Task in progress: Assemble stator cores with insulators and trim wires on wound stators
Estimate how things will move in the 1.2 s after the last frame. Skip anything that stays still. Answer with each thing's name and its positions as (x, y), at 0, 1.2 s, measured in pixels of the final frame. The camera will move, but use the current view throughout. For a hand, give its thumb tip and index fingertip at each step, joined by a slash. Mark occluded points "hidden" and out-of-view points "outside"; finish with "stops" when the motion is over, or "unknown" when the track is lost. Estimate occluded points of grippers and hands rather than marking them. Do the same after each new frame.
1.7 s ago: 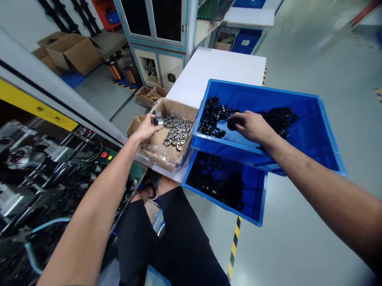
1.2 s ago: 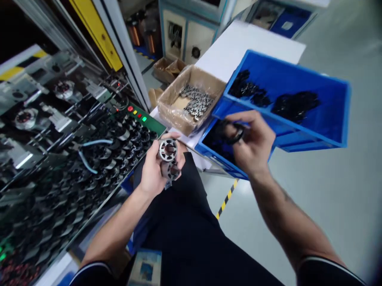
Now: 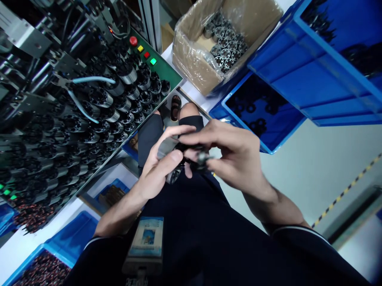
black plastic insulator rings: (196, 154) (170, 146)
right hand: (184, 155)/(182, 142) (179, 176)/(172, 160)

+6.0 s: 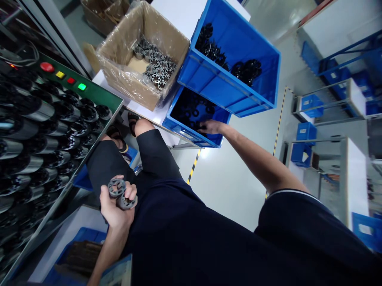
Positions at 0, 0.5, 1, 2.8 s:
pair of steel stator cores: (122, 195) (123, 191) (127, 192) (107, 201)
black plastic insulator rings: hidden (207, 125) (211, 121) (147, 185)
left hand: (106, 181)/(122, 179) (108, 182)/(125, 178) (113, 184)/(129, 179) (94, 191)/(113, 176)
right hand: (195, 129)/(198, 126) (200, 130)/(199, 126) (204, 126)/(205, 120) (154, 190)/(138, 184)

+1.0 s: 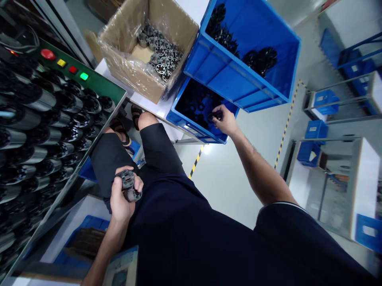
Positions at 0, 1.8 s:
pair of steel stator cores: (130, 185) (110, 195)
black plastic insulator rings: (217, 115) (151, 180)
left hand: (116, 177)/(132, 172) (96, 185)/(116, 170)
right hand: (209, 120)/(211, 114) (157, 185)/(141, 179)

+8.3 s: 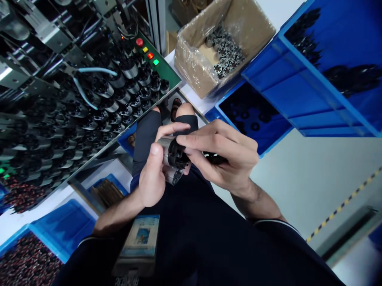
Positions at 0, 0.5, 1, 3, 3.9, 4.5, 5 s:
pair of steel stator cores: (171, 160) (164, 173) (116, 187) (135, 173) (151, 152) (147, 157) (97, 187)
black plastic insulator rings: (194, 155) (183, 171) (128, 180) hidden hidden hidden hidden
black plastic insulator rings: hidden hidden hidden hidden hidden (261, 125) (103, 171)
left hand: (154, 143)/(184, 133) (174, 187)/(184, 151) (126, 202)/(133, 173) (128, 153)/(141, 156) (151, 146)/(160, 143) (142, 142)/(150, 145) (65, 177)/(108, 149)
right hand: (187, 146)/(174, 147) (179, 165)/(170, 171) (129, 186)/(113, 186) (147, 159)/(147, 148) (240, 126)/(243, 124) (249, 117)/(252, 121) (94, 175)/(86, 167)

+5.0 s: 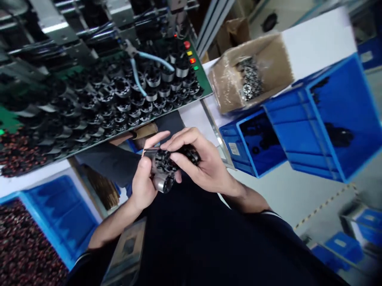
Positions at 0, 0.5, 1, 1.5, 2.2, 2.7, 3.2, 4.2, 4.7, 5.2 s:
pair of steel stator cores: (160, 169) (132, 160) (107, 165) (78, 171) (62, 182) (46, 174) (47, 173) outside outside hidden
black plastic insulator rings: (180, 156) (141, 146) (115, 149) (98, 158) (76, 163) (45, 171) (49, 170) outside (13, 216) hidden
left hand: (148, 153)/(164, 136) (113, 144)/(135, 130) unknown
right hand: (169, 158)/(165, 149) (137, 142)/(123, 144) (111, 143)/(95, 146) (91, 161)/(83, 165) (67, 175)/(76, 174) (65, 193)/(60, 186) (78, 190)/(46, 180) (57, 202)/(31, 190) (61, 190)/(53, 190) (26, 177)/outside

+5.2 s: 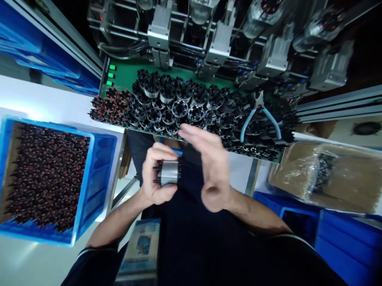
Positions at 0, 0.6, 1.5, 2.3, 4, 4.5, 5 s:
blue tray of wound stators: (47, 179) (47, 179) (36, 189) (6, 194) outside outside outside
empty blue bin with yellow note: hidden hidden outside outside hidden outside (57, 248)
right hand: (204, 200)/(188, 141) (184, 169)/(179, 161) (103, 177)/(99, 178) (52, 149)/(52, 152) unknown

